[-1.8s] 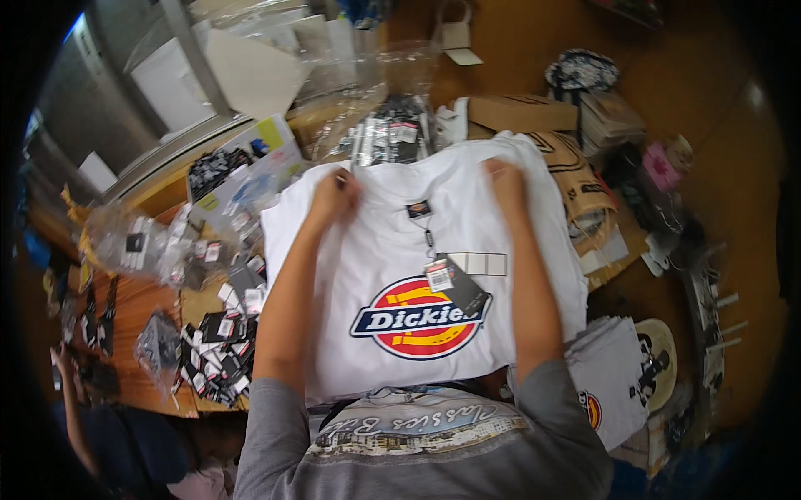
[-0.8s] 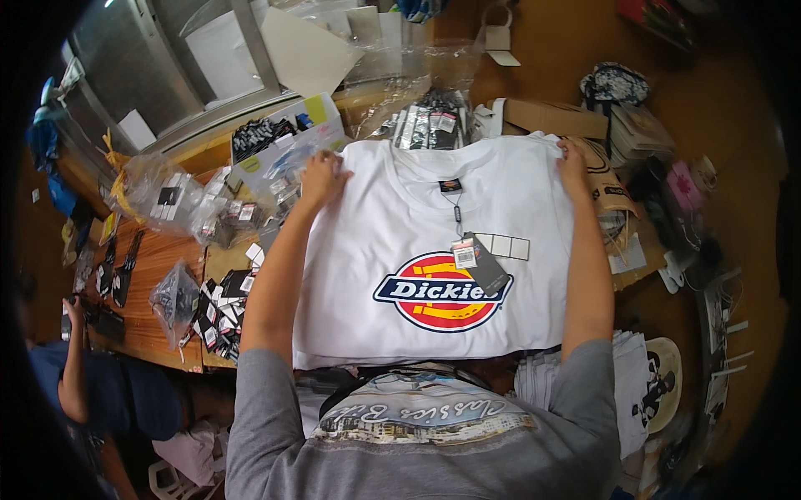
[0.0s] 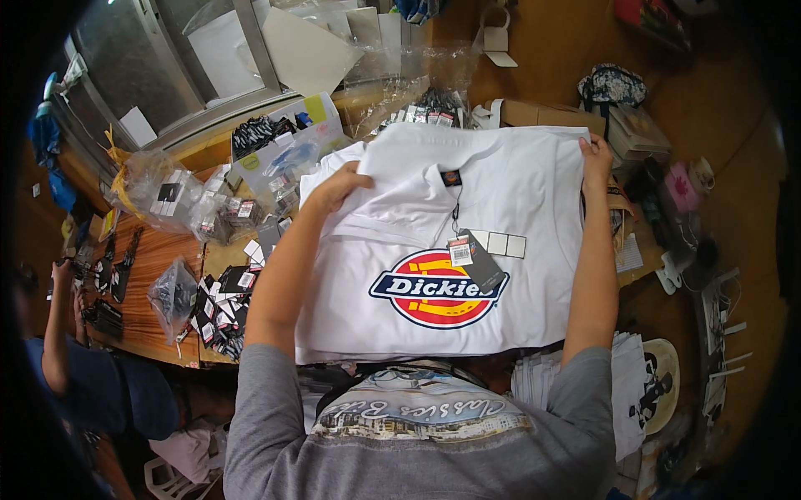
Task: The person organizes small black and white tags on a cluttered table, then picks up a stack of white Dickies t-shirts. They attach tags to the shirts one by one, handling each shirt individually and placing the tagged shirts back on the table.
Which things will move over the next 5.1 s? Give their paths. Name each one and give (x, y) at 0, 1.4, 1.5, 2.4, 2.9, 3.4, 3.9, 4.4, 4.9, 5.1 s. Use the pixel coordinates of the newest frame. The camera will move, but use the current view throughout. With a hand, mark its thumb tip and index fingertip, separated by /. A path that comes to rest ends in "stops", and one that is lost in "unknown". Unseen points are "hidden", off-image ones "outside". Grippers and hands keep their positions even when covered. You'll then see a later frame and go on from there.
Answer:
white t-shirt with large Dickies logo: (444, 244) (428, 307) stops
black and white hang tag set: hidden (287, 238) (287, 231) (256, 178) (340, 207) (430, 239) (429, 226) stops
left hand: (375, 188)/(375, 174) (291, 250)/(274, 247) (297, 244)/(271, 234) (245, 180)/(237, 175) (313, 190)/(301, 173) (462, 207)/(463, 222) (428, 179)/(428, 174) (420, 186)/(422, 180) (421, 184)/(423, 175) (417, 179)/(416, 175)
right hand: (581, 140)/(584, 134) (545, 251)/(551, 223) unknown

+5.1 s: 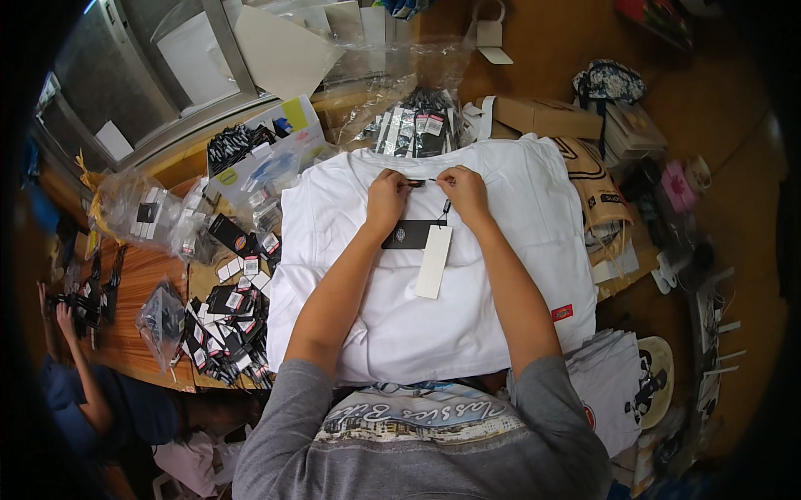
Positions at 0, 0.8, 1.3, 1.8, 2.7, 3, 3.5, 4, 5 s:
black and white hang tag set: (421, 241) (421, 241) (418, 242) (417, 241) (419, 242) (418, 240) (415, 241) (416, 242) (410, 255)
left hand: (407, 187)/(406, 183) (407, 188)/(407, 177) (403, 186)/(403, 187) (403, 189)/(398, 190) (385, 191)/(383, 192) (388, 195)/(388, 193) (414, 192)/(413, 189) (414, 194)/(408, 185) (392, 201)/(384, 199)
right hand: (441, 183)/(443, 182) (414, 191)/(413, 196) (414, 183)/(419, 194) (412, 190)/(413, 195) (442, 205)/(452, 208) (426, 206)/(429, 205) (423, 207)/(424, 204) (421, 207)/(427, 202) (461, 179)/(459, 178)

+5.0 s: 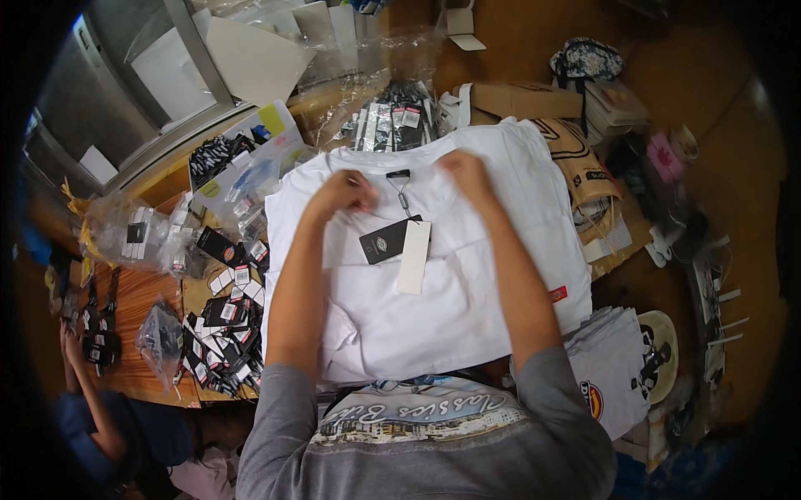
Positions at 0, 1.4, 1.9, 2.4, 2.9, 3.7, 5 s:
plain white t-shirt: (413, 210) (415, 295) stops
black and white hang tag set: (219, 246) (219, 246) (219, 246) (205, 232) (328, 191) (391, 205) (452, 220)
left hand: (375, 192)/(367, 192) (351, 339)/(352, 294) (228, 260)/(223, 263) (209, 228)/(209, 226) (294, 183)/(308, 176) (384, 174)/(391, 180) (395, 182)/(392, 179)
right hand: (442, 165)/(440, 164) (568, 215)/(575, 181) (530, 252)/(523, 207) (524, 246)/(520, 209) (346, 186)/(347, 167) (425, 245)/(412, 240) (429, 162)/(430, 163)

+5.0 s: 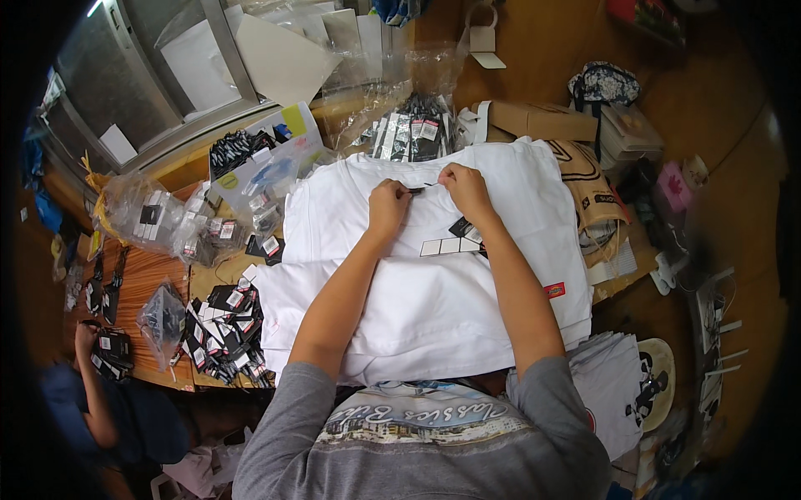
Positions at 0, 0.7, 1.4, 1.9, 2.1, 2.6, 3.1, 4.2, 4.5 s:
black and white hang tag set: (461, 237) (450, 243) (448, 242) (467, 231) (449, 207) (442, 207) (463, 209) (460, 220) (458, 221)
left hand: (408, 196)/(405, 193) (413, 195)/(409, 192) (402, 193)/(403, 196) (391, 180)/(387, 191) (370, 163)/(372, 173) (376, 161)/(379, 158) (394, 168)/(393, 170) (416, 190)/(409, 181) (418, 189)/(411, 181)
right hand: (443, 179)/(444, 181) (426, 186)/(425, 191) (415, 197)/(419, 203) (435, 194)/(435, 193) (468, 178)/(463, 178) (416, 204)/(440, 168) (436, 209)/(436, 191) (435, 198)/(431, 190) (434, 201)/(431, 192)

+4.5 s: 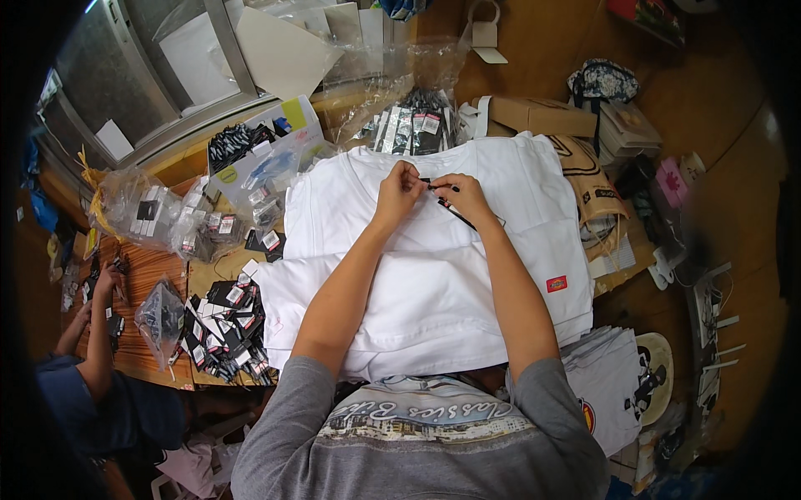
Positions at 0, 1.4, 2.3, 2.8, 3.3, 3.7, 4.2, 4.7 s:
plain white t-shirt: (425, 215) (422, 209) (421, 289) stops
black and white hang tag set: (264, 241) (264, 241) (264, 241) (264, 241) (254, 239) (251, 221) (327, 215) (399, 273)
left hand: (421, 182)/(415, 175) (314, 164)/(314, 155) (272, 296)/(273, 272) (242, 263)/(242, 257) (293, 243)/(297, 227) (264, 217)/(255, 206) (347, 164)/(333, 166) (431, 239)/(425, 239)
right hand: (437, 194)/(434, 185) (537, 151)/(528, 143) (617, 269)/(611, 255) (554, 251)/(546, 244) (553, 255)/(546, 243) (538, 239)/(537, 230) (367, 202)/(364, 193) (517, 208)/(512, 201)

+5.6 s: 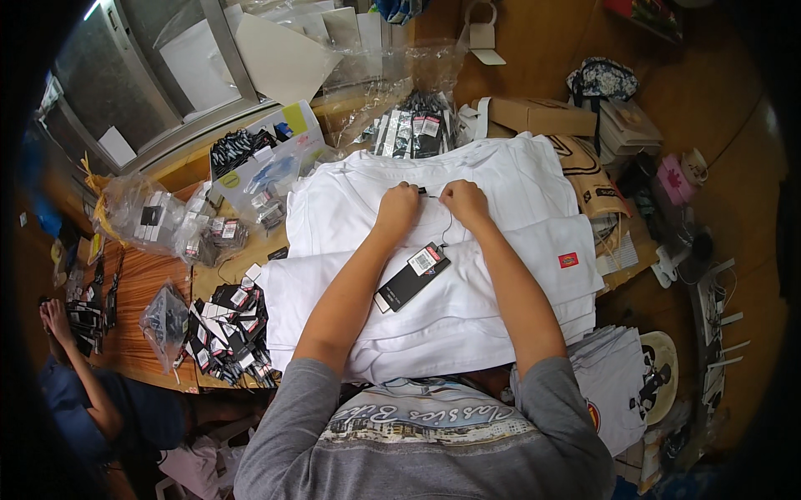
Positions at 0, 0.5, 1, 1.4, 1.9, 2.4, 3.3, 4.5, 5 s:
plain white t-shirt: (428, 210) (426, 211) (424, 210) (426, 209) (425, 208) (425, 208) (425, 208) (415, 208) (408, 214)
left hand: (412, 200)/(411, 196) (406, 195)/(402, 192) (405, 195)/(406, 191) (405, 198)/(405, 187) (391, 202)/(391, 201) (420, 204)/(416, 201) (418, 224)/(413, 201) (268, 186)/(260, 177) (259, 181)/(260, 181)
right hand: (444, 198)/(447, 199) (432, 185)/(434, 184) (409, 201)/(414, 207) (418, 192)/(423, 200) (423, 221)/(424, 216) (431, 217)/(428, 213) (427, 228)/(431, 212) (580, 152)/(582, 148) (540, 154)/(540, 156)

